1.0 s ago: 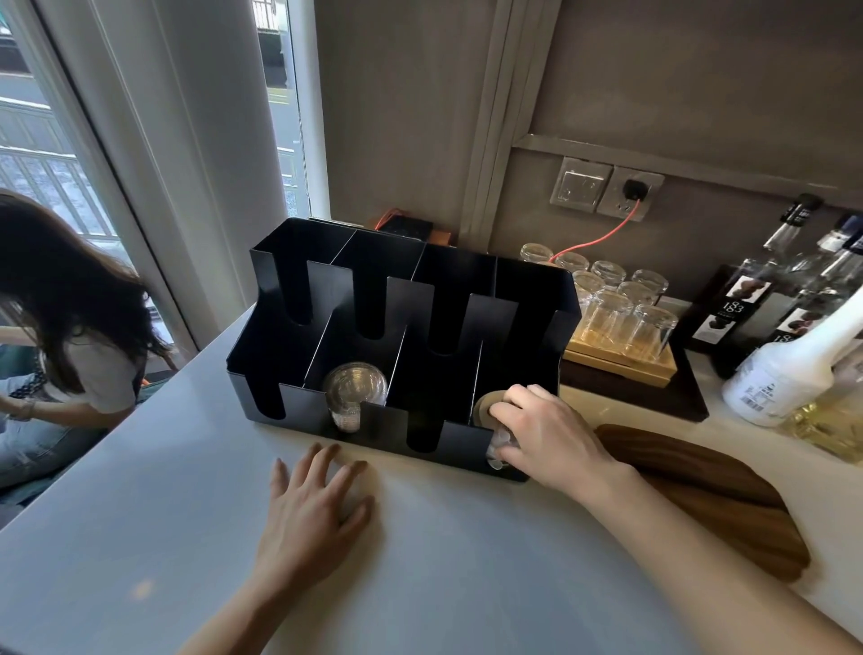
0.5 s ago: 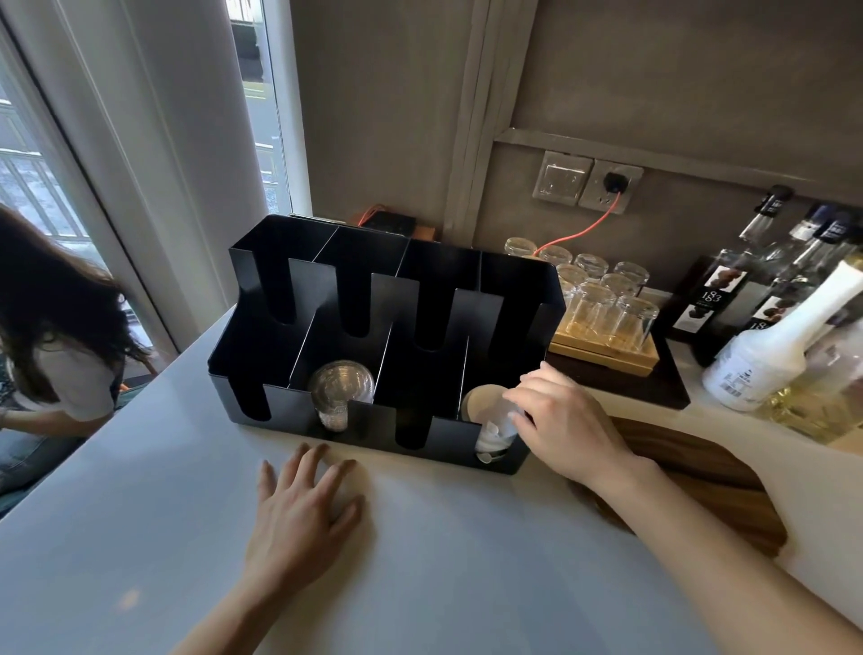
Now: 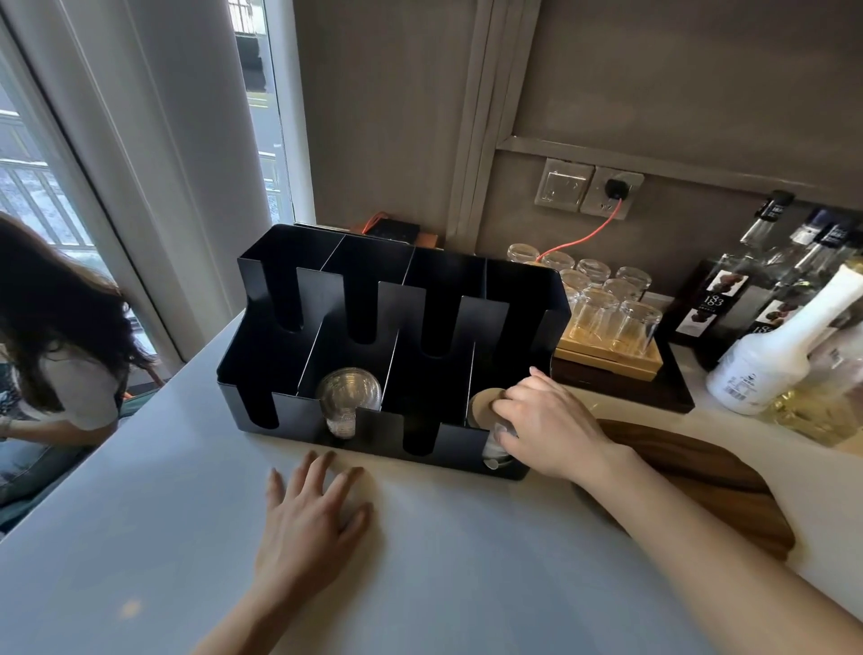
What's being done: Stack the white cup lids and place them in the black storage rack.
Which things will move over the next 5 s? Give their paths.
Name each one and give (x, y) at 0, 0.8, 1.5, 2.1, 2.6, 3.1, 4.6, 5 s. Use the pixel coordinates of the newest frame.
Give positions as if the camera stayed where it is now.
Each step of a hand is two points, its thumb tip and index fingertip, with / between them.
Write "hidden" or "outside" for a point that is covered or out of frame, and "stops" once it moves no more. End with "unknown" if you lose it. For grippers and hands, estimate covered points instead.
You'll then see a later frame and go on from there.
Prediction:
left hand: (362, 511)/(354, 481) (361, 512)/(354, 481) (242, 479)/(231, 463) (212, 456)/(200, 439) stops
right hand: (497, 422)/(503, 422) (503, 422)/(500, 408) (456, 376)/(449, 350) (329, 408)/(353, 390) (338, 422)/(349, 393) (335, 417)/(343, 384) (338, 403)/(349, 388) (327, 425)/(340, 398)

